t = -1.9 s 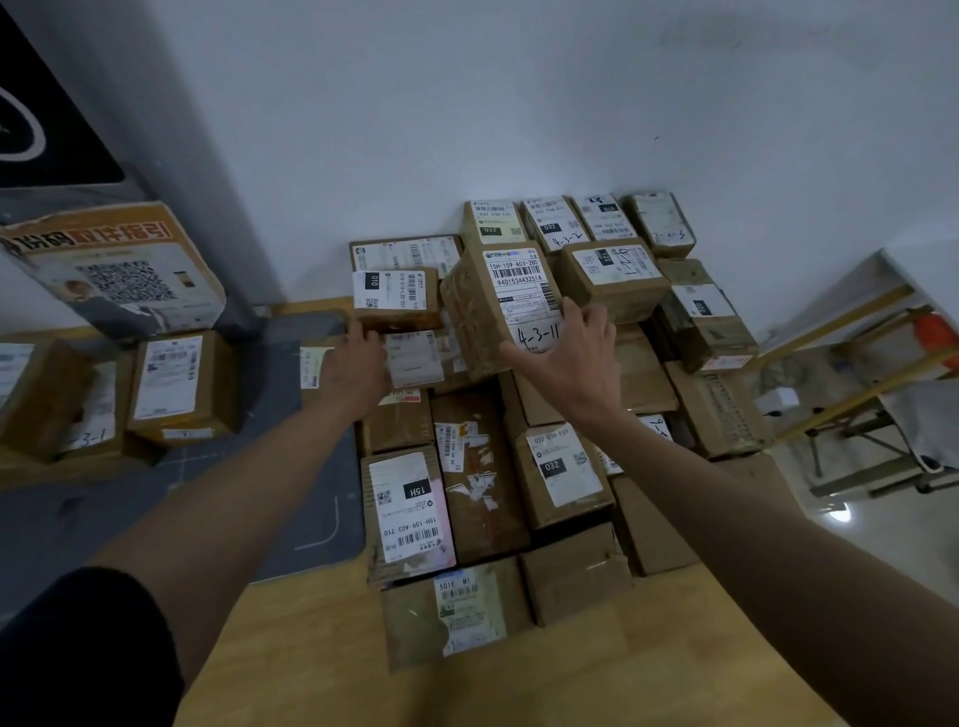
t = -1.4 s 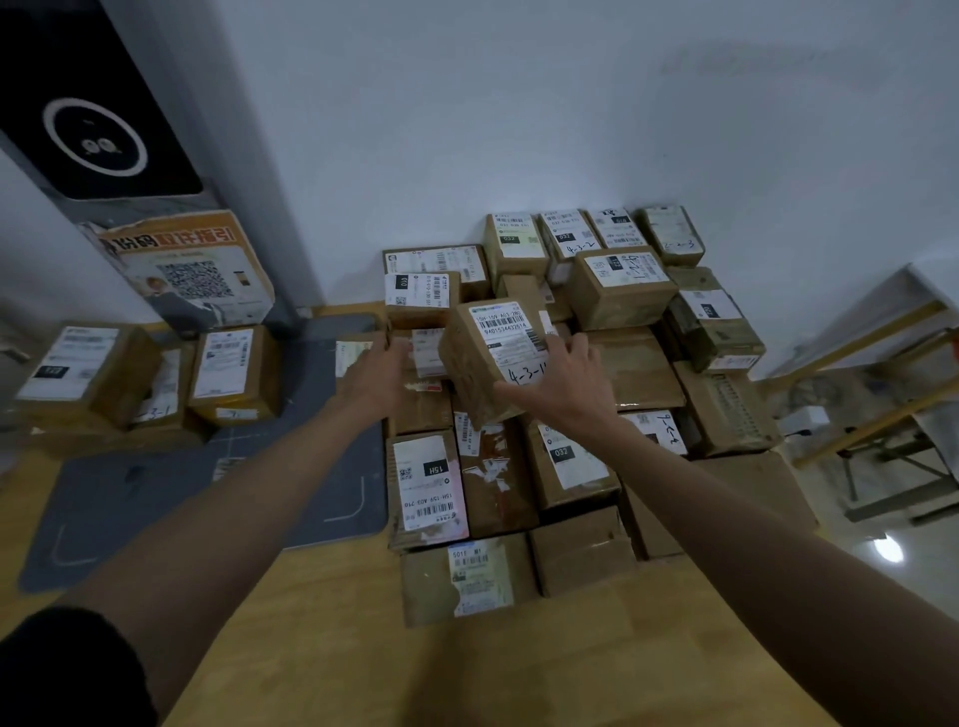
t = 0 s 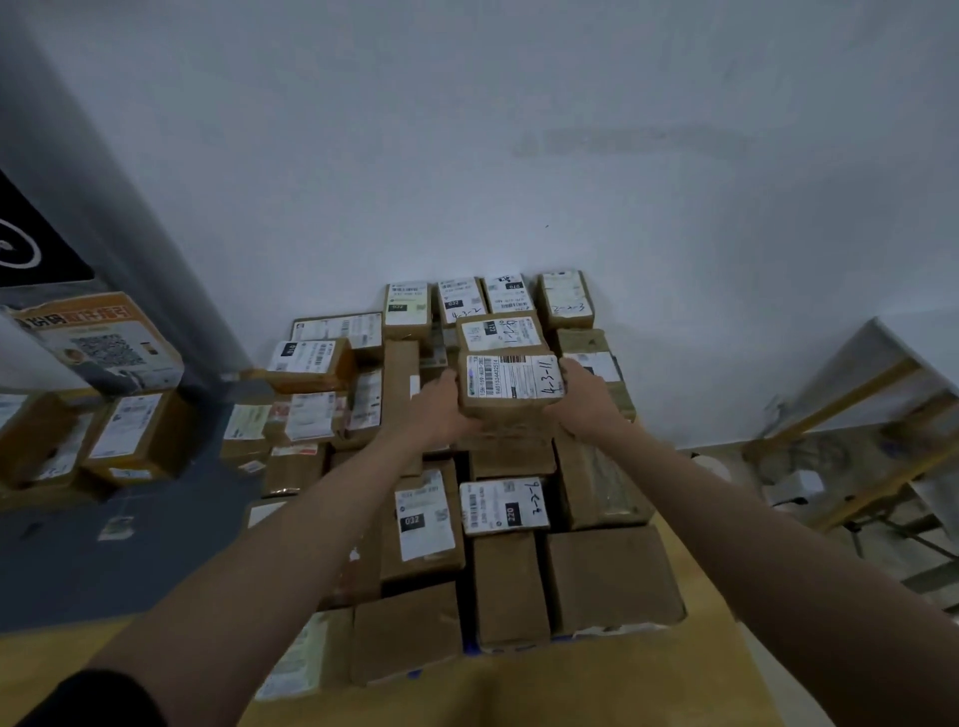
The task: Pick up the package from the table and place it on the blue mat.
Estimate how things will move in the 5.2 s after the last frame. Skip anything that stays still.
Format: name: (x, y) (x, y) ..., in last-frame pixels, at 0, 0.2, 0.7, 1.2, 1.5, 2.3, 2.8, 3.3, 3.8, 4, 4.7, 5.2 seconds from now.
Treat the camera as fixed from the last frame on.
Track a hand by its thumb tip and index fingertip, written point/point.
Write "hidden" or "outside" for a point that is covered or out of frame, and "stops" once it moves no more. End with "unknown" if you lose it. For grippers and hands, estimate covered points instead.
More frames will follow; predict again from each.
yellow-taped box with 122 label: (18, 427) (18, 427) (18, 427) (18, 427) (18, 427) (18, 427) (18, 427) (18, 427) (17, 427) (8, 436) outside outside
left hand: (494, 424)/(464, 381) (494, 416)/(470, 386) (496, 414)/(480, 386) (450, 418)/(431, 369) (363, 470)/(351, 428) outside outside outside outside outside outside outside
right hand: (535, 399)/(547, 380) (538, 388)/(547, 376) (539, 394)/(549, 378) (530, 394)/(531, 369) (455, 446)/(448, 409) (53, 632)/(100, 564) outside outside outside outside outside outside

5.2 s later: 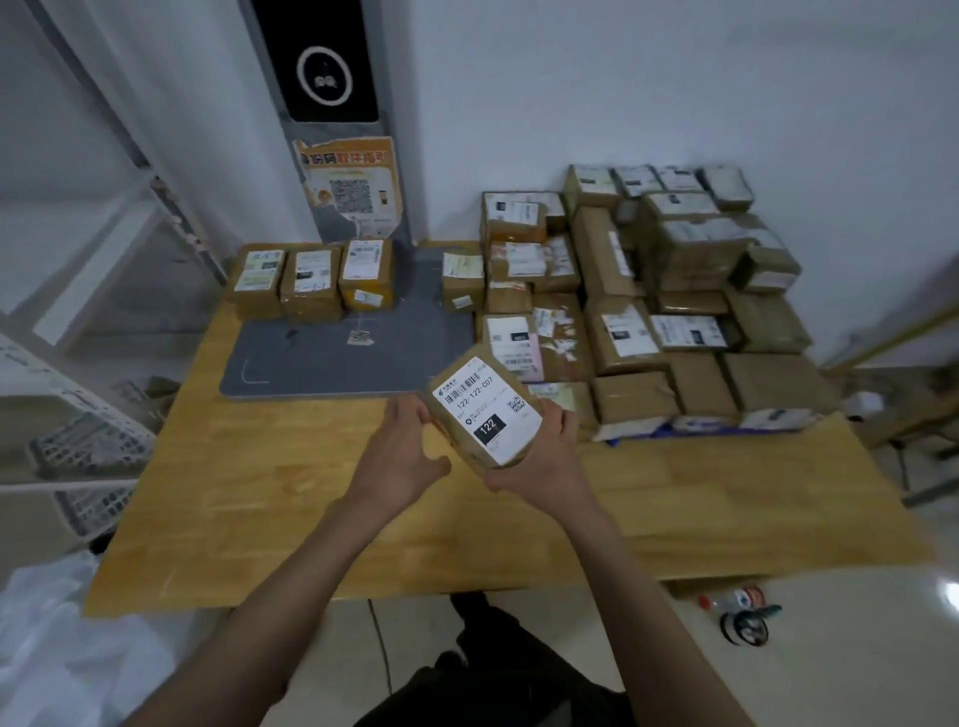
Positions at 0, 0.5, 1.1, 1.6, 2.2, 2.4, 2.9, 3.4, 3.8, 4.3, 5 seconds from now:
yellow-taped box with 122 label: (485, 412) (588, 419) (728, 356) (779, 307) (761, 307) (762, 307) (773, 300) (786, 303) stops
left hand: (448, 461)/(430, 422) (577, 452)/(572, 350) (761, 379)/(710, 313) (800, 319)/(765, 277) (788, 304)/(740, 261) (789, 305)/(742, 261) (772, 304)/(733, 268) (627, 321)/(599, 301) (515, 374)/(494, 362) (444, 385)/(418, 359) (364, 330)/(344, 315)
right hand: (486, 479)/(521, 412) (628, 474)/(653, 385) (791, 373)/(798, 326) (840, 316)/(847, 280) (808, 315)/(810, 290) (805, 318)/(815, 290) (815, 292)/(837, 263) (702, 322)/(685, 304) (591, 348)/(572, 337) (514, 365)/(501, 345) (430, 317)/(432, 303)

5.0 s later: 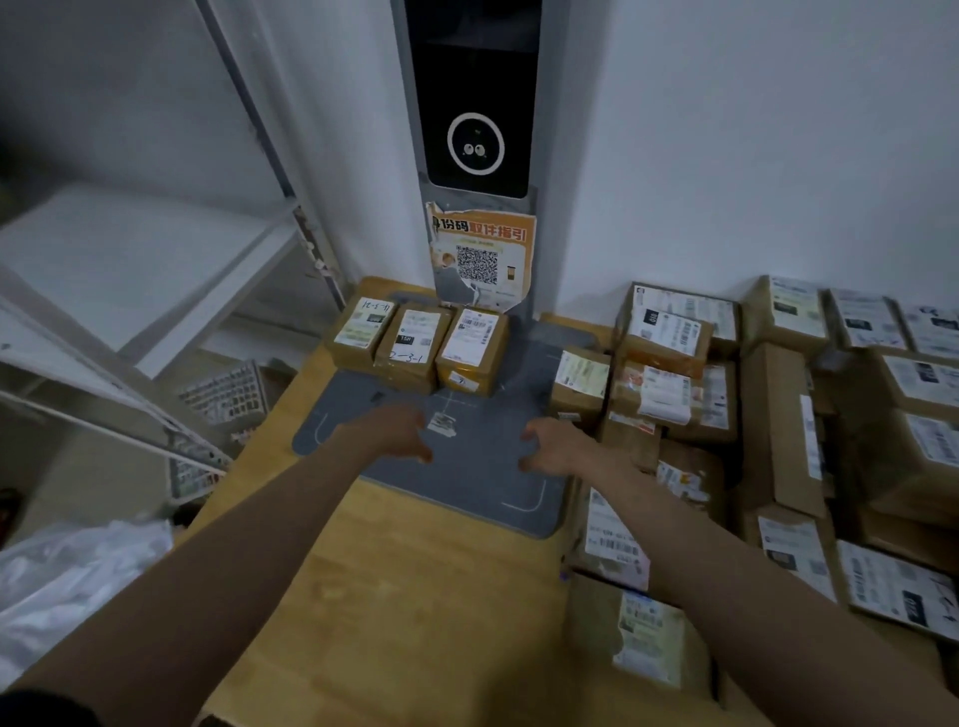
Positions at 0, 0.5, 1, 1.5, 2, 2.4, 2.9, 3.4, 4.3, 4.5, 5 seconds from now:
yellow-taped box with white label: (472, 349) (472, 349) (479, 355) (488, 361) (581, 403) (683, 459) (716, 474) (705, 482) (707, 470) stops
left hand: (433, 457)/(420, 422) (442, 383)/(439, 363) (462, 382)/(454, 367) (469, 398)/(464, 354) (556, 458)/(549, 388) (677, 533)/(660, 448) (712, 536)/(695, 456) (694, 529)/(686, 471) (611, 514)/(614, 460) (541, 510)/(542, 444) (395, 481)/(396, 426)
right hand: (514, 465)/(524, 435) (484, 396)/(501, 383) (482, 381)/(490, 369) (491, 397)/(520, 379) (583, 463)/(615, 429) (700, 530)/(737, 490) (746, 542)/(771, 499) (759, 534)/(763, 508) (750, 558)/(732, 521) (681, 541)/(671, 509) (501, 477)/(507, 456)

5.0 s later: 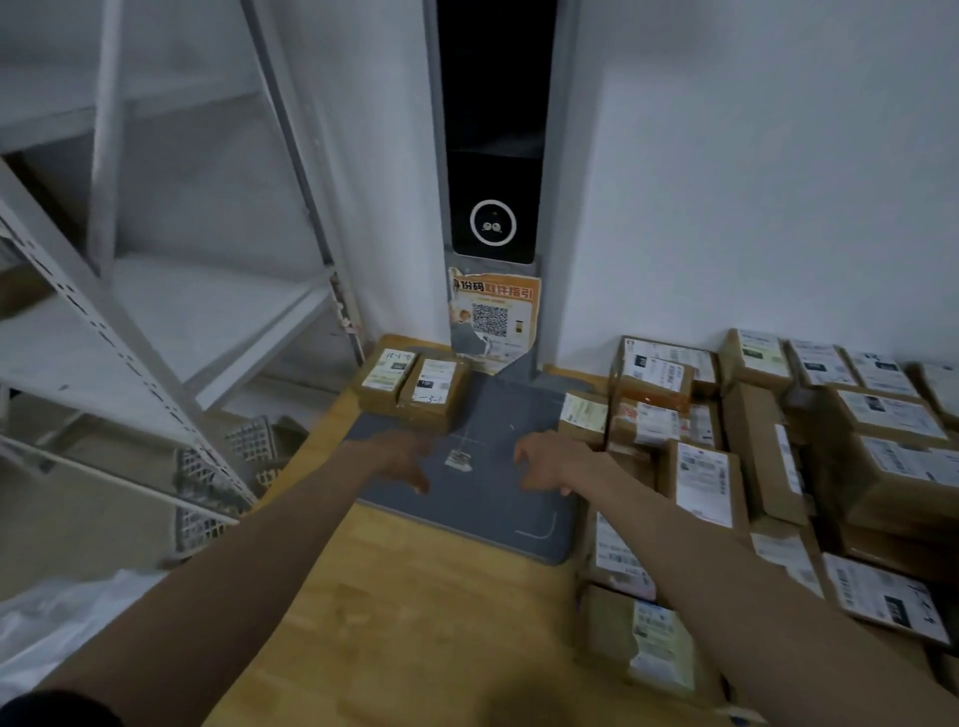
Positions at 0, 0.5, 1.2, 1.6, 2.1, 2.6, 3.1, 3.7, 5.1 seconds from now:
cardboard box marked 2-3-1: (433, 390) (433, 390) (433, 390) (434, 385) (441, 388) (446, 415) (476, 432) (595, 517) (944, 616)
left hand: (429, 490)/(427, 446) (381, 450)/(382, 422) (407, 413)/(413, 392) (417, 404)/(420, 392) (420, 405)/(421, 394) (418, 424)/(409, 409) (434, 469)/(451, 422) (543, 592)/(561, 511) (949, 702)/(920, 612)
right hand: (524, 479)/(527, 466) (437, 470)/(454, 459) (423, 416)/(437, 403) (432, 413)/(443, 399) (440, 414)/(452, 405) (439, 431)/(452, 426) (451, 464)/(499, 440) (583, 613)/(625, 547) outside

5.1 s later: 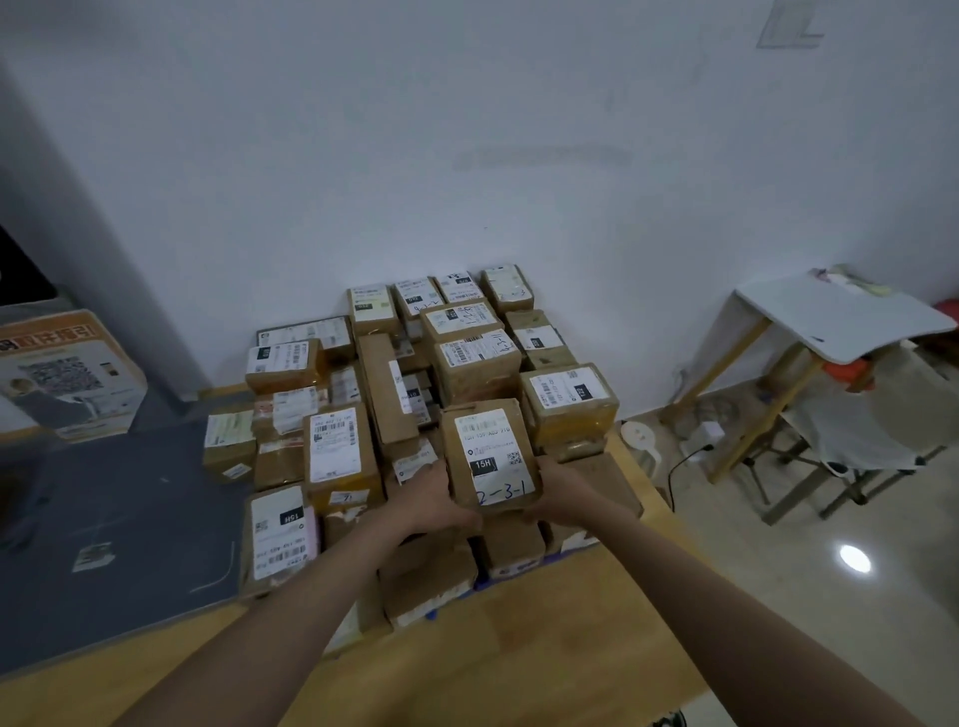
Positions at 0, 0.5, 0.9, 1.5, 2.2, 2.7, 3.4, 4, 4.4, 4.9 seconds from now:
cardboard box marked 2-3-1: (490, 457) (504, 434) stops
left hand: (485, 521)/(473, 464) (504, 481)/(487, 441) (503, 470)/(487, 437) (495, 489)/(479, 456) (290, 634)/(251, 586) outside outside outside outside outside
right hand: (522, 521)/(524, 472) (534, 477)/(534, 463) (535, 468)/(535, 455) (556, 461)/(564, 452) (387, 536)/(360, 521) outside/(160, 692) (32, 710)/(49, 668) (13, 630)/(33, 611) outside/(3, 581) outside

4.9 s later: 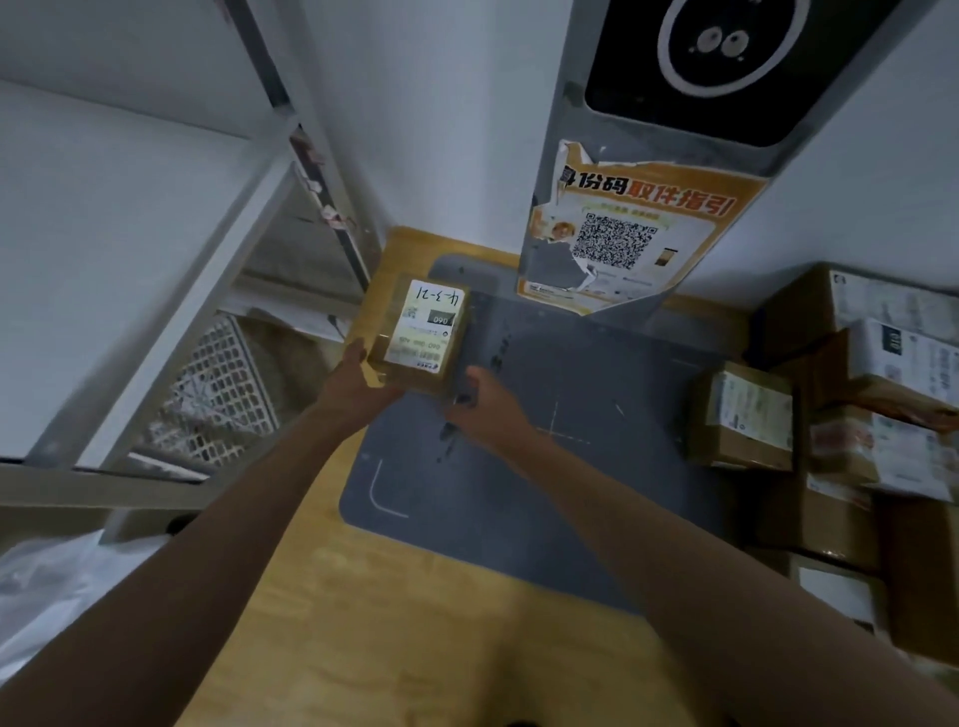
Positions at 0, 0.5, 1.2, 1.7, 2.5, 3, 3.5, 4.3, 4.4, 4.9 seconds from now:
cardboard box marked 4-3-21: (421, 334) (471, 394) (493, 474) (565, 536) (861, 598) outside outside outside outside (947, 277)
left hand: (409, 381)/(363, 339) (476, 504)/(483, 444) (472, 519)/(451, 454) (549, 612)/(528, 532) outside/(865, 628) outside outside outside outside outside
right hand: (448, 407)/(461, 373) (470, 456)/(531, 383) (530, 532)/(568, 440) (605, 630)/(646, 544) outside outside outside outside outside outside

